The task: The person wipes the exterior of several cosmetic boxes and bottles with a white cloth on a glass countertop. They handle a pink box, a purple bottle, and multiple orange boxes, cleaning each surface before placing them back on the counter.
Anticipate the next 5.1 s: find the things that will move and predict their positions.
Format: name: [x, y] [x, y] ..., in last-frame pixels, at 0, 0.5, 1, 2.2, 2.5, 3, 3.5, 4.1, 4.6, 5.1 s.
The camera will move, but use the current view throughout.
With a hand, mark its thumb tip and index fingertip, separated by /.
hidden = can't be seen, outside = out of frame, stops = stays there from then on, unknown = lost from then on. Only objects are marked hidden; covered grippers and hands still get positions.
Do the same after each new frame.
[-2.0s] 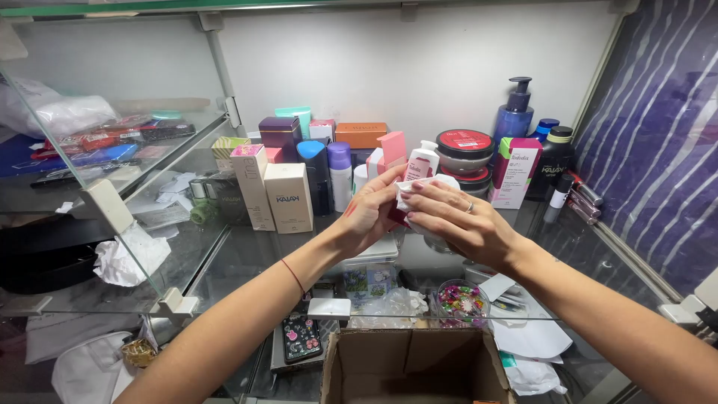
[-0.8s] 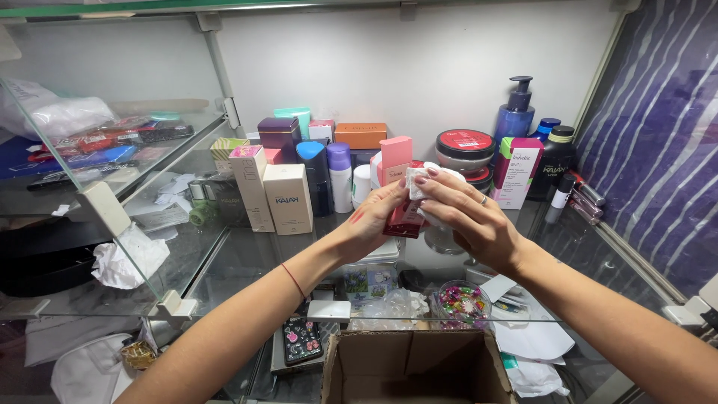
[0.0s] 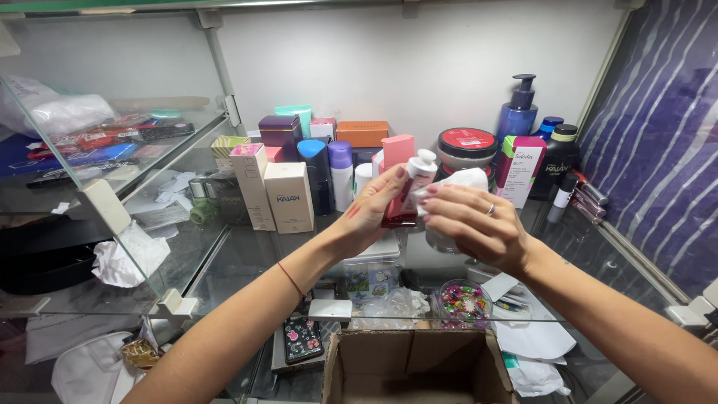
white cloth: [458, 184] [439, 189] [450, 190] [453, 179] [451, 189] [458, 197] [456, 197] [484, 174] [530, 146] [468, 176]
red and white cream tube: [411, 189] [416, 199] [413, 198] [424, 205] [432, 219] [412, 206] [417, 207] [446, 182] [508, 119] [458, 144]
pink and maroon cosmetic box: [397, 159] [397, 159] [397, 159] [397, 159] [397, 159] [397, 159] [397, 159] [396, 178] [412, 179] [419, 196]
left hand: [405, 169]/[430, 167] [437, 210]/[426, 183] [438, 208]/[425, 169] [440, 219]/[422, 193] [443, 233]/[435, 210] [439, 218]/[424, 187] [437, 215]/[433, 178] [405, 176]/[382, 133] [414, 200]/[403, 165] [427, 213]/[409, 182]
right hand: [440, 231]/[424, 222] [451, 186]/[428, 176] [459, 183]/[437, 172] [442, 179]/[436, 162] [442, 187]/[439, 204] [448, 178]/[443, 200] [436, 211]/[428, 183] [465, 180]/[468, 166] [544, 125]/[543, 114] [500, 137]/[480, 131]

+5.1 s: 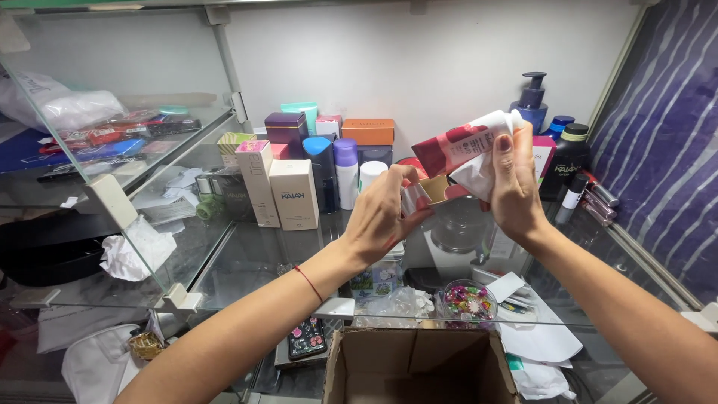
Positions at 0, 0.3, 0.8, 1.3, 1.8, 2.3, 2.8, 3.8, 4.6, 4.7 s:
white cloth: [475, 175] [475, 179] [476, 180] [484, 175] [488, 175] [478, 177] [469, 178] [404, 176] [423, 147] [418, 152]
red and white cream tube: [464, 143] [463, 148] [464, 157] [449, 170] hidden hidden hidden hidden hidden hidden
pink and maroon cosmetic box: [424, 194] [424, 195] [418, 192] [419, 190] [434, 188] [432, 185] [431, 190] [401, 162] [410, 191] [402, 190]
left hand: [432, 212]/[415, 180] [431, 210]/[415, 180] [430, 207]/[415, 173] [431, 206]/[420, 170] [431, 202]/[437, 166] [432, 203]/[435, 157] [430, 207]/[440, 167] [386, 158]/[381, 130] [394, 162]/[413, 155] [387, 163]/[407, 162]
right hand: [508, 136]/[487, 129] [501, 149]/[492, 127] [482, 164]/[483, 132] [458, 178]/[457, 153] [468, 162]/[458, 157] [449, 172]/[442, 162] [443, 174]/[438, 168] [427, 197]/[403, 191] [443, 177]/[421, 157] [438, 183]/[416, 163]

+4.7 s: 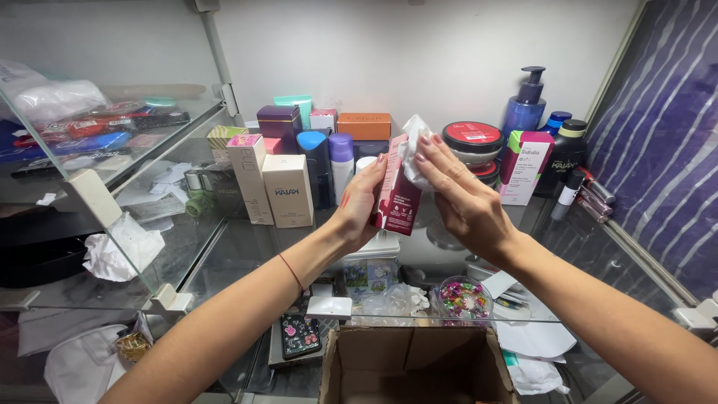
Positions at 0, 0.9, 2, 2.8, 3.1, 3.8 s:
white cloth: [415, 148] [413, 164] [450, 177] [472, 186] [499, 208] [635, 192]
pink and maroon cosmetic box: [398, 187] [391, 185] [401, 162] [437, 185] [453, 188] [570, 182]
left hand: [383, 160]/[403, 159] [382, 143]/[416, 161] [411, 166]/[376, 103] [453, 190]/[437, 149] [438, 176]/[418, 141] [430, 169]/[422, 146]
right hand: [435, 181]/[413, 160] [430, 184]/[411, 180] [483, 169]/[448, 174] [438, 174]/[445, 151] [465, 176]/[460, 152] [585, 174]/[581, 150]

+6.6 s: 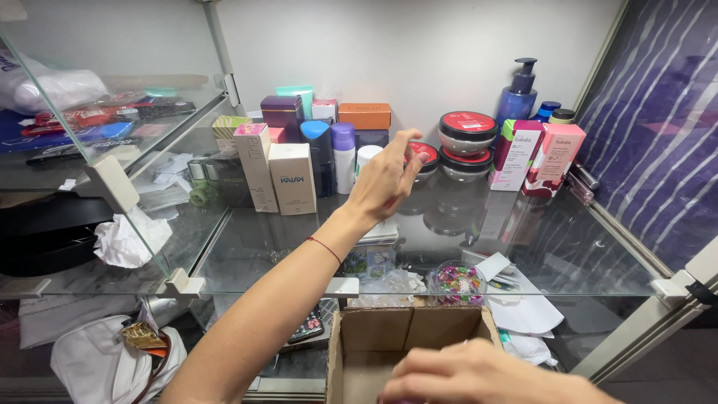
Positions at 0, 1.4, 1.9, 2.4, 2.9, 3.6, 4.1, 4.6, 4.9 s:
white cloth: hidden [455, 193] [454, 194] [455, 193] [453, 196] [454, 191] [468, 129] [440, 166] [459, 151]
purple spray bottle: hidden [417, 168] [414, 180] [406, 183] [415, 189] [404, 155] [421, 161] [423, 171] [423, 159]
purple bottle cap: hidden [431, 146] [431, 148] [430, 151] [433, 154] [430, 177] [428, 192] stops
left hand: [421, 156]/[420, 139] [431, 153]/[432, 168] [431, 151]/[431, 171] [424, 146]/[431, 166] [430, 153]/[434, 172] [416, 165]/[401, 139] [429, 153]/[434, 144] [431, 183]/[423, 135] [436, 172]/[421, 137]
right hand: outside/[388, 396] [434, 141]/[421, 140] [433, 141]/[420, 140] [434, 139]/[419, 140] [431, 143]/[424, 150] [418, 182]/[422, 177] [480, 126]/[476, 96] [438, 140]/[448, 155] [473, 112]/[471, 155]

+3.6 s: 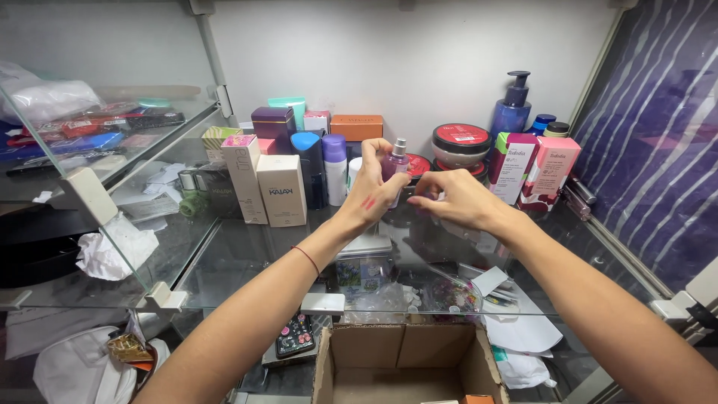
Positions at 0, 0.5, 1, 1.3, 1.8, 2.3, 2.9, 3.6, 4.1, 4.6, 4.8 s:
white cloth: [447, 209] [458, 147] [432, 183] [451, 168] [417, 150] [381, 160] [402, 146] [420, 184] [419, 184] [431, 225] [434, 226]
purple spray bottle: [395, 172] [411, 178] [413, 188] [413, 177] [408, 188] [404, 140] [386, 143] [402, 148] [405, 146] [387, 143] [392, 146]
purple bottle cap: [419, 195] [417, 211] stops
left hand: [406, 183]/[392, 156] [419, 171]/[425, 161] [422, 200]/[414, 152] [427, 190]/[411, 154] [408, 153]/[428, 165] [384, 144]/[402, 146] [383, 130]/[407, 127] [406, 146]/[401, 121] [414, 152]/[403, 116] [390, 139]/[382, 116] [397, 143]/[389, 122]
right hand: [410, 200]/[415, 193] [470, 145]/[466, 114] [430, 157]/[441, 172] [465, 129]/[464, 172] [430, 158]/[422, 148] [401, 187]/[386, 174] [408, 179]/[400, 155] [414, 152]/[400, 175] [417, 153]/[410, 178] [410, 201]/[410, 179] [412, 211]/[410, 191]

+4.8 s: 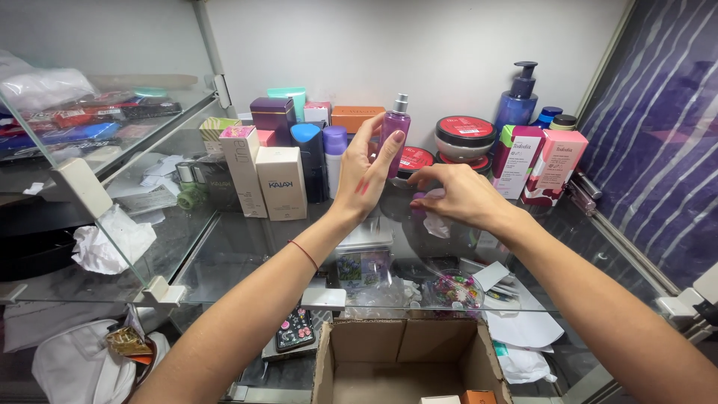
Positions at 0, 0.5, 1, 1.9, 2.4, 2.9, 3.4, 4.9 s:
white cloth: [435, 220] [445, 212] [453, 215] [452, 178] [444, 185] [447, 152] [437, 157] [473, 148]
purple spray bottle: [394, 138] [404, 149] [410, 161] [409, 160] [401, 156] [405, 153] [424, 174] [447, 163]
purple bottle cap: [418, 203] [428, 195] [431, 195] [440, 135] [424, 134] [425, 131] hidden [464, 124]
left hand: [399, 135]/[391, 113] [415, 151]/[407, 131] [424, 165]/[418, 143] [425, 165]/[416, 139] [416, 163]/[403, 135] [417, 156]/[410, 134] [423, 183]/[427, 163] [418, 155]/[411, 125]
right hand: [414, 204]/[411, 184] [422, 201]/[423, 181] [435, 209]/[427, 190] [438, 152]/[440, 123] [426, 158]/[429, 115] [458, 126]/[457, 116] [445, 132]/[449, 173] [452, 134]/[455, 112]

